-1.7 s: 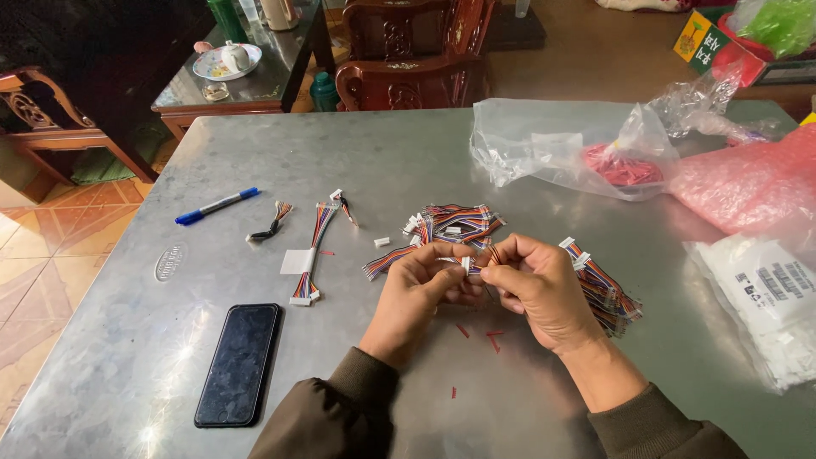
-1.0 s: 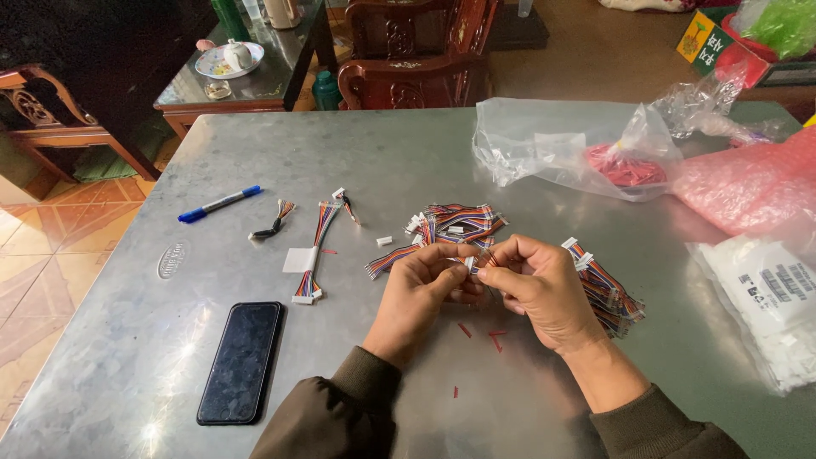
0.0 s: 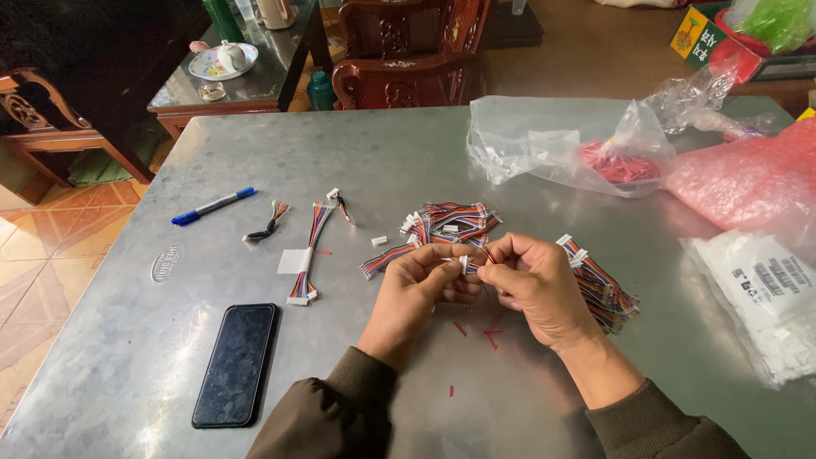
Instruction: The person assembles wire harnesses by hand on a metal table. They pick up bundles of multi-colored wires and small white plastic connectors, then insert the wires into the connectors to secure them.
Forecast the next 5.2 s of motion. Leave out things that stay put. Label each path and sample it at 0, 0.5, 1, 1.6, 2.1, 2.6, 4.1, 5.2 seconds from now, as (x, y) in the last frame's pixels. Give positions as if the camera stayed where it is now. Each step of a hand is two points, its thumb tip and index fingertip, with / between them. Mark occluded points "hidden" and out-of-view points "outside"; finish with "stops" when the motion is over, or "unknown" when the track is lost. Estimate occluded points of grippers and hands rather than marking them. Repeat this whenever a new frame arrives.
multi-colored wire harness with white connector: (482, 258) (479, 259) (477, 261) (487, 273) (477, 264) (480, 277) (475, 274) (480, 261)
right hand: (480, 273)/(489, 274) (477, 276)/(490, 276) (471, 274)/(481, 275) (480, 255)/(473, 266) (472, 271)/(473, 274) (474, 266)/(472, 274) (474, 269)/(469, 272) (473, 267)/(485, 269)

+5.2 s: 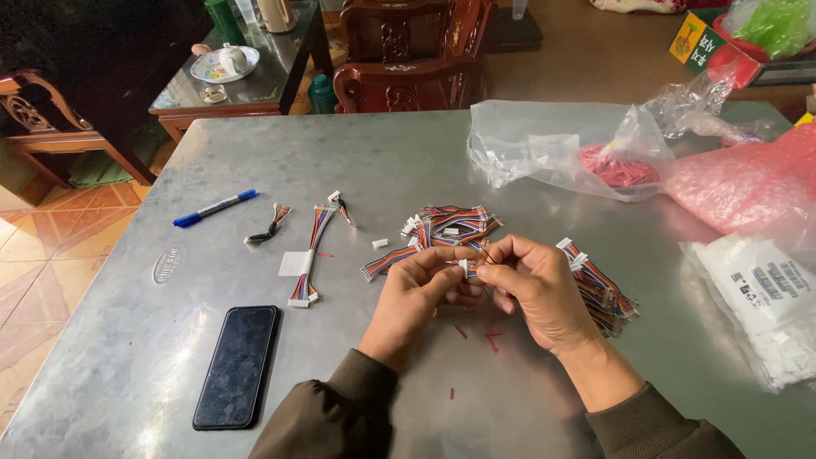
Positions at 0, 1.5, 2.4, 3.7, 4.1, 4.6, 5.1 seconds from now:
multi-colored wire harness with white connector: (481, 264) (478, 266) (476, 266) (468, 279) (479, 285) (475, 270) (472, 269)
left hand: (463, 268)/(474, 251) (465, 265)/(473, 256) (463, 265)/(471, 253) (460, 272)/(457, 257) (459, 273)/(453, 252) (465, 276)/(461, 254) (468, 273)/(461, 258)

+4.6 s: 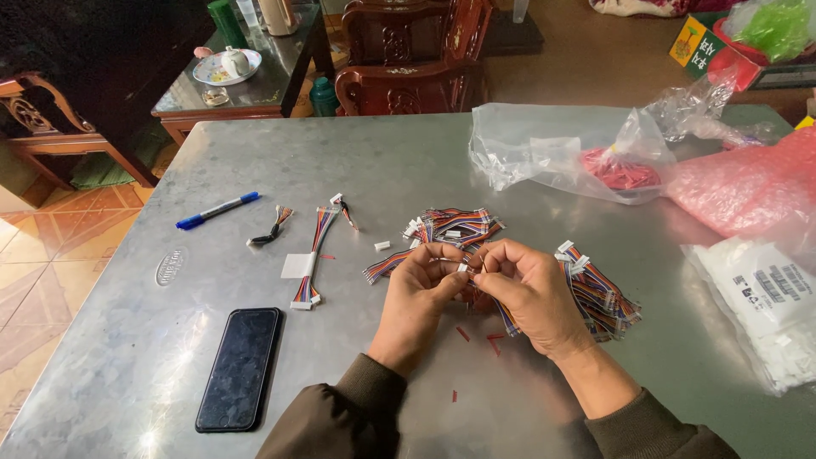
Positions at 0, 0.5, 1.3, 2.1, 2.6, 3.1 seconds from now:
multi-colored wire harness with white connector: (477, 272) (474, 271) (468, 279) (469, 273) (470, 270) (503, 266)
left hand: (467, 278)/(463, 256) (469, 275)/(463, 260) (462, 274)/(457, 261) (473, 276)/(467, 263) (466, 276)/(465, 260) (448, 271)/(448, 263)
right hand: (473, 280)/(485, 282) (471, 283)/(482, 286) (467, 274)/(479, 284) (479, 289)/(487, 295) (475, 275)/(480, 279) (512, 268)/(517, 257)

